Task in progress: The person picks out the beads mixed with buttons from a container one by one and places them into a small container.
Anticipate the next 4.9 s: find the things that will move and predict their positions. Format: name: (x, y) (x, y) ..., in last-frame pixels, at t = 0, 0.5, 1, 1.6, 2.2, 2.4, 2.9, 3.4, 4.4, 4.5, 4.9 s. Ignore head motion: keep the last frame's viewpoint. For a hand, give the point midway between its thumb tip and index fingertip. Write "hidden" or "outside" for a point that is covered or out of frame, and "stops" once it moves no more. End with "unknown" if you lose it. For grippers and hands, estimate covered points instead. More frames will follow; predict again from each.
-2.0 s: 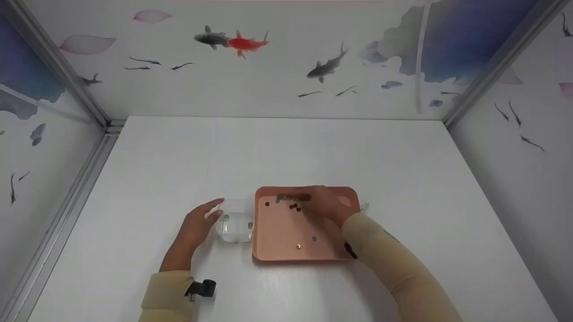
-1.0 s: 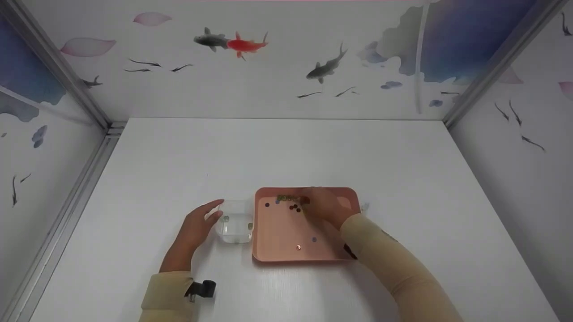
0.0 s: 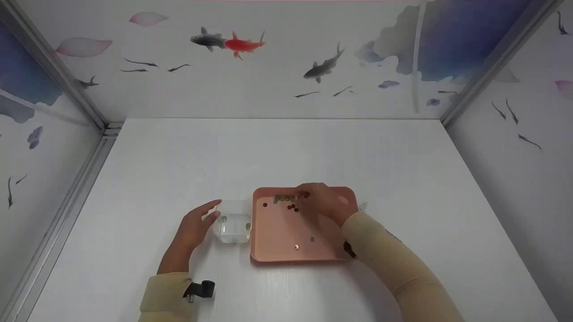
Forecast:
small translucent green bead: (296, 196) (298, 191) (301, 189) (298, 187) (291, 188) (289, 187) (282, 190) (274, 193) (252, 204) (251, 205) (245, 208)
right hand: (302, 197) (303, 193) (305, 188) (302, 185) (296, 183) (293, 183) (284, 186) (277, 190) (255, 200) (253, 202) (247, 206)

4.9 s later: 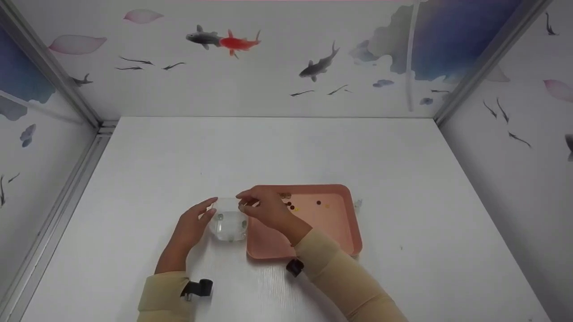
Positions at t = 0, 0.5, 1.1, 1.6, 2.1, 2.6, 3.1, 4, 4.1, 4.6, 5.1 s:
small translucent green bead: (241, 206) (236, 208) (232, 210) (229, 212) (229, 215) (229, 216) (235, 216) (244, 216) stops
right hand: (243, 204) (238, 206) (233, 209) (230, 211) (229, 214) (230, 215) (230, 212) (236, 207) (238, 207) (249, 204) (261, 198)

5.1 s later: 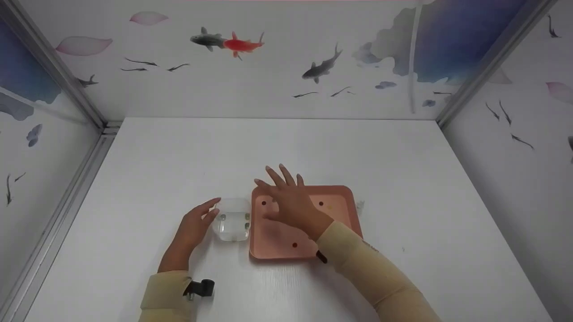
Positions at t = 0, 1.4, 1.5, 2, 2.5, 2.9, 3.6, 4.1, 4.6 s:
right hand: (264, 198) (286, 185) (287, 184) (291, 180) (293, 178) (296, 177) (295, 180) (296, 185) (295, 189)

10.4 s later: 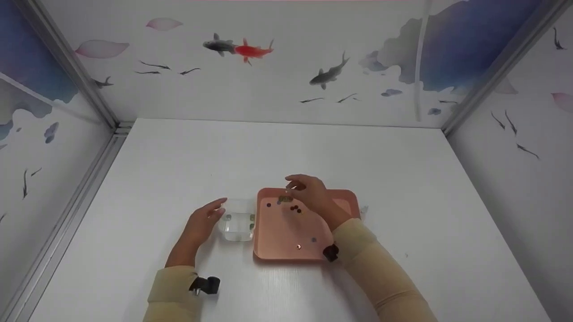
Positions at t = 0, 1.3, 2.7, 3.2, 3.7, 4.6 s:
small translucent green bead: (288, 191) (271, 194) (248, 205) (242, 209) (240, 213) (239, 218)
right hand: (290, 186) (273, 189) (250, 202) (245, 206) (242, 210) (240, 216)

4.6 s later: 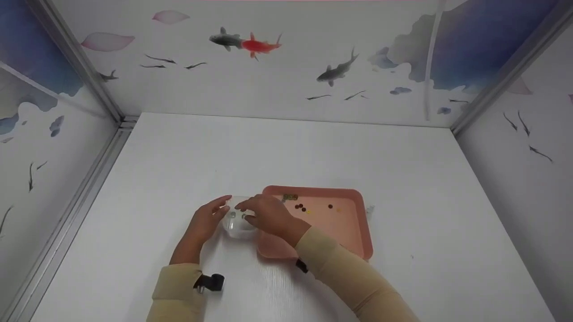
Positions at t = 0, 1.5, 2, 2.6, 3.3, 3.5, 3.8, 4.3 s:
small translucent green bead: (244, 216) (243, 228) stops
right hand: (245, 214) (255, 209) (263, 203) (273, 200) (279, 197) (281, 198) (286, 198) (291, 192)

